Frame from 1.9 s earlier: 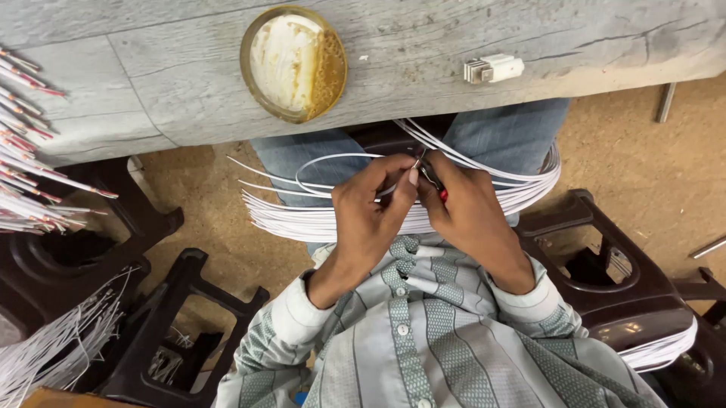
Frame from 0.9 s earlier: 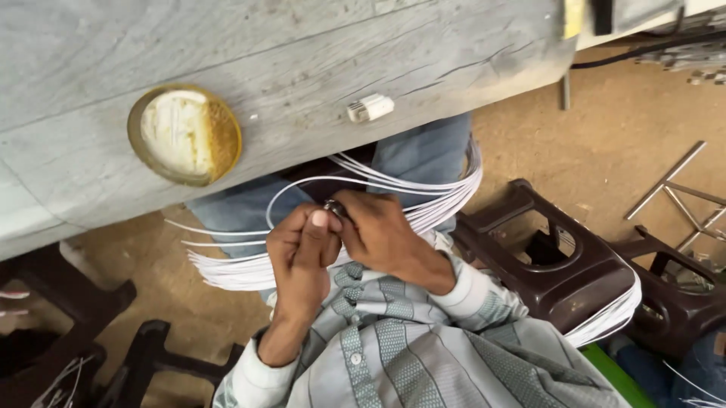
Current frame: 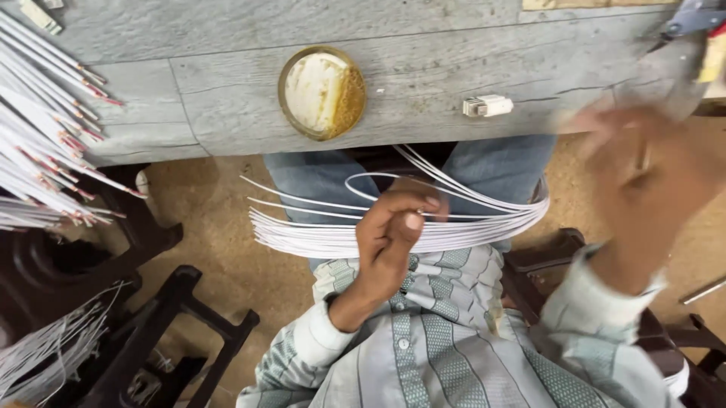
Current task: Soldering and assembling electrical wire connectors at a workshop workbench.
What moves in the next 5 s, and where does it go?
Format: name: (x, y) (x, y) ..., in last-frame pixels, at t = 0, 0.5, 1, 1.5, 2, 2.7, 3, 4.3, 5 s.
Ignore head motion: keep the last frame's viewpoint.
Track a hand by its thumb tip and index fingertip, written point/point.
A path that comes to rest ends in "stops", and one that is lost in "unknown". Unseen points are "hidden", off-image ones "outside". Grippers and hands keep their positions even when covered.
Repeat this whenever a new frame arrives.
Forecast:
white cable: (354, 181) (402, 214) (394, 211) (384, 191) (402, 202) (377, 191) (378, 189) (385, 184) (398, 182)
left hand: (417, 218)/(433, 208) (428, 224)/(407, 178) (424, 220)/(412, 191) (438, 228)/(434, 225) (426, 225)/(410, 187) (421, 223)/(403, 201) (425, 225)/(407, 202) (418, 216)/(418, 208) (417, 217)/(410, 203)
right hand: (594, 134)/(596, 117) (428, 223)/(425, 206) (437, 220)/(444, 207) (442, 226)/(442, 216) (441, 225)/(439, 217) (437, 226)/(442, 214) (436, 222)/(447, 212) (436, 226)/(433, 215) (441, 228)/(435, 219)

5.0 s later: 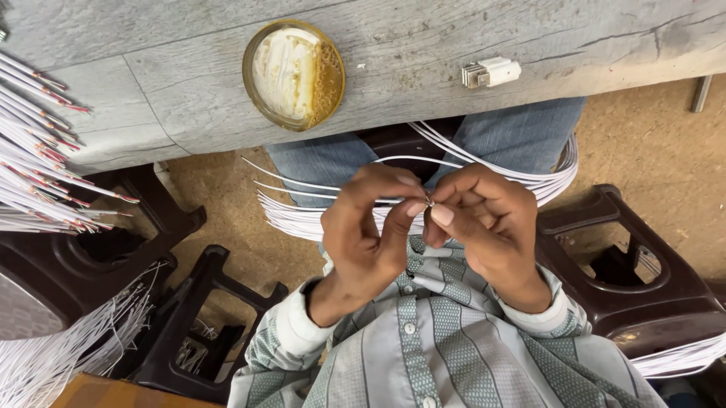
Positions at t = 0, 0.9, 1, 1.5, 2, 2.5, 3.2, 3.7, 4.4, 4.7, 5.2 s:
white cable: (391, 159) (375, 164) (383, 161) (479, 139) (478, 138) (484, 142) (253, 113) (285, 106) (285, 103) (292, 99) (300, 95)
small metal USB connector: hidden hidden hidden (494, 52) (470, 71) (473, 73) (444, 85) stops
right hand: (443, 208)/(436, 198) (497, 161)/(496, 158) (505, 153)/(504, 151) (559, 97)/(566, 88) (521, 105)/(534, 94) (531, 108)/(537, 101) (514, 157)/(516, 195) (513, 150)/(517, 191) (523, 148)/(522, 191) (524, 147)/(523, 189) (533, 141)/(528, 185)

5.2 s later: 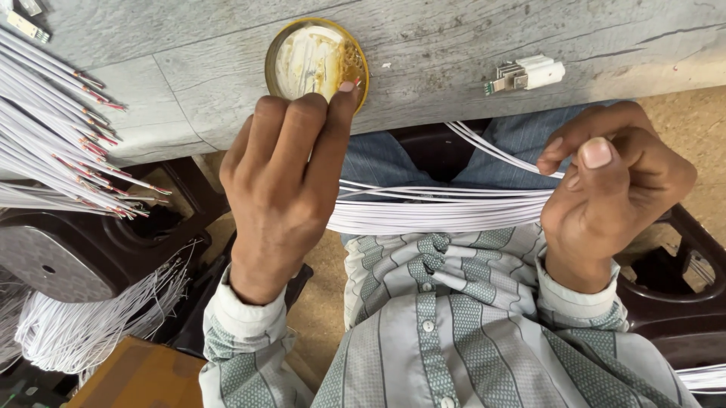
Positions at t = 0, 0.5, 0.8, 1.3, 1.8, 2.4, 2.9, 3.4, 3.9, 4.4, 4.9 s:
black soldering iron: hidden hidden hidden hidden outside outside (576, 202) (557, 207) (555, 215) stops
white cable: (343, 93) (344, 89) (367, 123) (470, 133) (466, 119) (461, 102) (424, 121) stops
left hand: (336, 111)/(345, 84) (334, 108)/(340, 90) (342, 131)/(359, 114) (469, 136)/(471, 132) (462, 123)/(464, 114) (462, 110)/(467, 88) (449, 118)/(472, 90) (453, 115)/(472, 90) (446, 119)/(472, 88) (444, 124)/(474, 89) (444, 125)/(475, 87)
right hand: (597, 141)/(585, 188) (621, 138)/(606, 175) (647, 98)/(634, 124) outside outside outside (554, 204)/(612, 179) (538, 197)/(578, 171) (532, 213)/(570, 197) (531, 205)/(566, 185) (536, 209)/(574, 191)

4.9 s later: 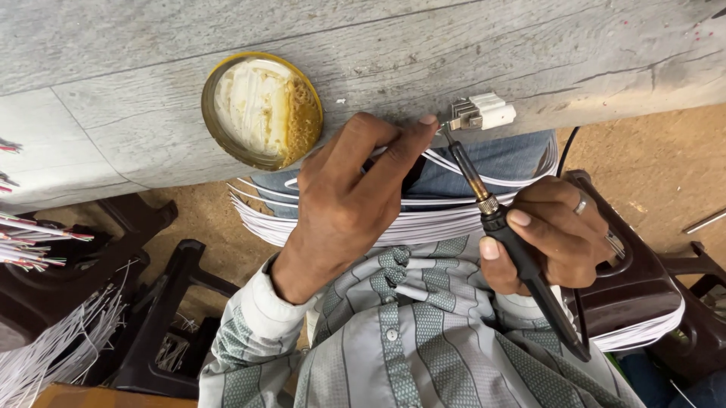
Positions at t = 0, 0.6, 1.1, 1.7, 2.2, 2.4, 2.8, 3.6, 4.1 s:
black soldering iron: (507, 238) (507, 240) (508, 239) (504, 241) (486, 232) (482, 229) (504, 239) (501, 236) (569, 206)
white cable: (379, 153) (380, 154) (426, 132) (432, 137) stops
left hand: (398, 150)/(430, 117) (405, 145)/(429, 118) (402, 149)/(429, 119) (408, 152)/(424, 127) (423, 146)/(425, 129) (425, 145)/(426, 128) (425, 147)/(426, 128) (432, 142)/(425, 133) (435, 144)/(426, 135)
right hand: (491, 230)/(527, 216) (492, 236)/(522, 220) (492, 238)/(525, 224) (496, 244)/(524, 223) (477, 231)/(499, 212) (468, 231)/(493, 216) (494, 244)/(524, 227) (488, 242)/(517, 220) (532, 224)/(567, 201)

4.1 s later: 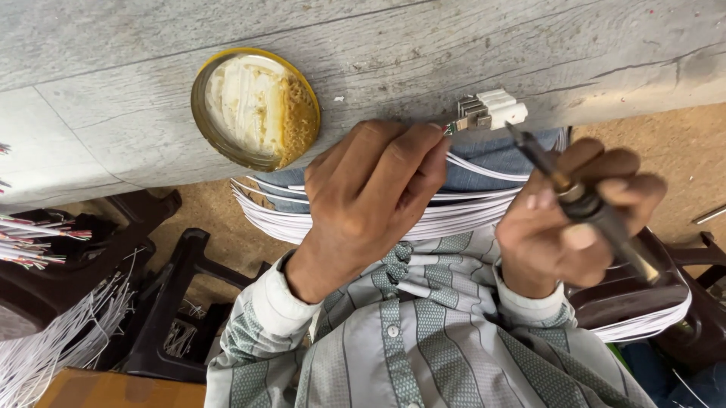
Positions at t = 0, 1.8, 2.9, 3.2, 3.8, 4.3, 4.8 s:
red-handled wire cutters: hidden outside outside (394, 352) (549, 141) (518, 177) (477, 267)
white cable: (441, 131) hidden (201, 294) outside (233, 194) hidden hidden
bundle of white cables: (427, 218) (427, 218) (427, 218) (427, 218) (358, 207) (344, 253) (277, 300)
left hand: (441, 138)/(431, 130) (399, 378)/(407, 363) (125, 344)/(135, 328) outside (310, 182)/(320, 178) (312, 192)/(323, 178) (403, 249)/(399, 236)
right hand: (542, 222)/(581, 198) outside outside outside/(354, 366) (523, 177)/(546, 142) (496, 233)/(492, 206) (551, 361)/(468, 330)

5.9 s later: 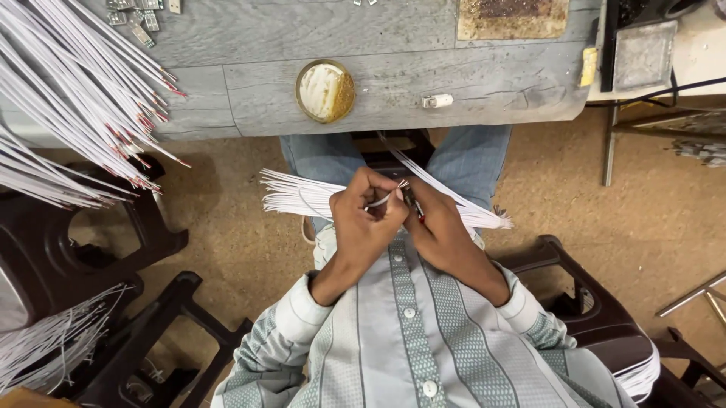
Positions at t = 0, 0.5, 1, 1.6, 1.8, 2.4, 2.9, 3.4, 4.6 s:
red-handled wire cutters: (413, 204) (420, 194) (414, 191) (416, 194) (419, 201) (413, 179) (576, 75) (571, 62) (571, 62)
white cable: (381, 201) (389, 198) (387, 200) (386, 208) (388, 206) (352, 183) (340, 172) (431, 203) (411, 204)
left hand: (400, 192)/(392, 189) (410, 197)/(403, 176) (406, 192)/(405, 184) (409, 198)/(410, 189) (408, 197)/(404, 187) (398, 176)/(412, 194) (399, 180)/(410, 170) (437, 203)/(440, 190) (407, 206)/(401, 187)
right hand: (404, 208)/(398, 188) (415, 199)/(411, 177) (413, 199)/(409, 187) (415, 202)/(413, 189) (414, 205)/(415, 194) (412, 185)/(413, 176) (570, 90)/(568, 69) (420, 223)/(421, 197) (418, 211)/(416, 208)

